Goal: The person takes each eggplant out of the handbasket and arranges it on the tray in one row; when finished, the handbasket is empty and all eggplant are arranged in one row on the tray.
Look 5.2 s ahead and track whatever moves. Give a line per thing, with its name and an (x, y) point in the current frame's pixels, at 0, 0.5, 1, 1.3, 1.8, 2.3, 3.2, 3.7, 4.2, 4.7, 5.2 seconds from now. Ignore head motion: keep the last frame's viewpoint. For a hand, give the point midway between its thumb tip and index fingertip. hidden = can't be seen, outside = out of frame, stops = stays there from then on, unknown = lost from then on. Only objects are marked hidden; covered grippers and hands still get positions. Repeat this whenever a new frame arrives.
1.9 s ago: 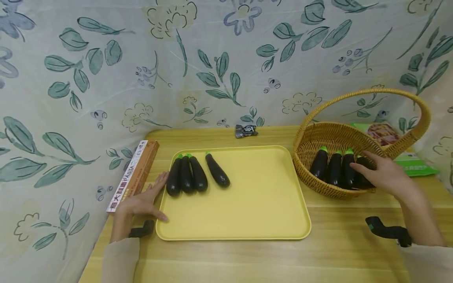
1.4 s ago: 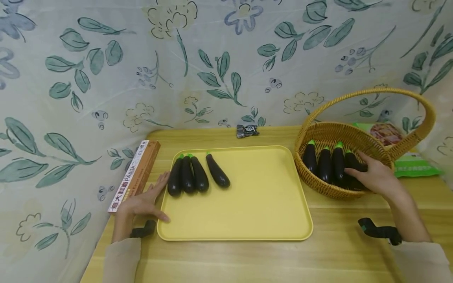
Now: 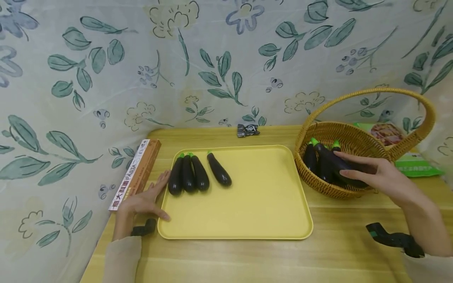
dark purple eggplant with green stem: (337, 164) (295, 176) (251, 169) (236, 166) (221, 167) (225, 175) (224, 180) (224, 178) (224, 177) (237, 172) (237, 172)
right hand: (343, 161) (303, 173) (255, 166) (240, 163) (224, 167) (227, 172) (228, 174) (227, 171) (229, 171) (252, 160) (312, 147)

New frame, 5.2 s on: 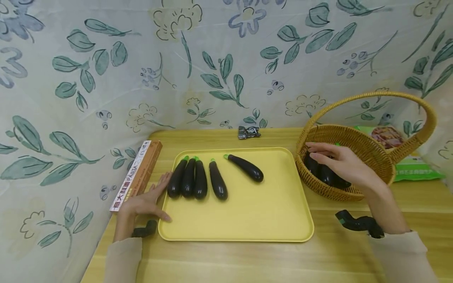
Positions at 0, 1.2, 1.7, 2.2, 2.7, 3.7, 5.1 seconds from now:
dark purple eggplant with green stem: (342, 175) (338, 167) (338, 168) (337, 168) (337, 163) (305, 181) (238, 177)
right hand: (314, 149) (344, 161) (343, 161) (343, 160) (342, 156) (313, 175) (239, 173)

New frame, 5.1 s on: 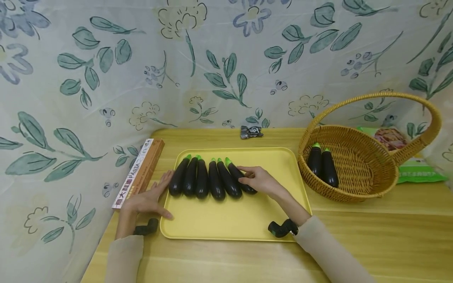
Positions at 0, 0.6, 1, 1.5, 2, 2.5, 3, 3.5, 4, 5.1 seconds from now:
dark purple eggplant with green stem: (329, 168) (329, 168) (329, 168) (329, 168) (329, 168) (329, 168) (330, 167) (330, 167) (328, 167) (339, 167)
right hand: (241, 173) (244, 170) (247, 168) (269, 163) (316, 157) (338, 155) (337, 160) (336, 161) (334, 162) (346, 159)

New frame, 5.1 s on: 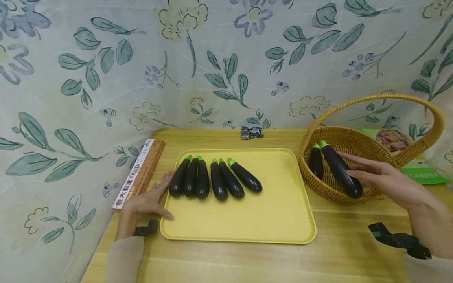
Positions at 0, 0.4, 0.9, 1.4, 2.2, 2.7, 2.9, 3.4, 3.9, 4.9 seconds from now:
dark purple eggplant with green stem: (340, 170) (319, 182) (264, 169) (253, 175) (253, 179) stops
right hand: (347, 161) (326, 174) (267, 163) (255, 169) (258, 169) (290, 158) (310, 155) (326, 155) (323, 156) (324, 159)

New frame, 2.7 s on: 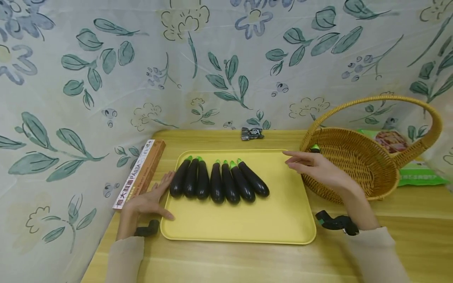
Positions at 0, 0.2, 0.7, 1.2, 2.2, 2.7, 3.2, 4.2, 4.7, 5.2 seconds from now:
dark purple eggplant with green stem: (315, 152) (315, 152) (315, 152) (316, 162) (315, 163) (322, 163) (329, 159) (264, 163) (259, 175) (257, 177)
right hand: (291, 158) (310, 156) (326, 155) (323, 157) (324, 160) (332, 159) (342, 162) (271, 167) (267, 175) (267, 174)

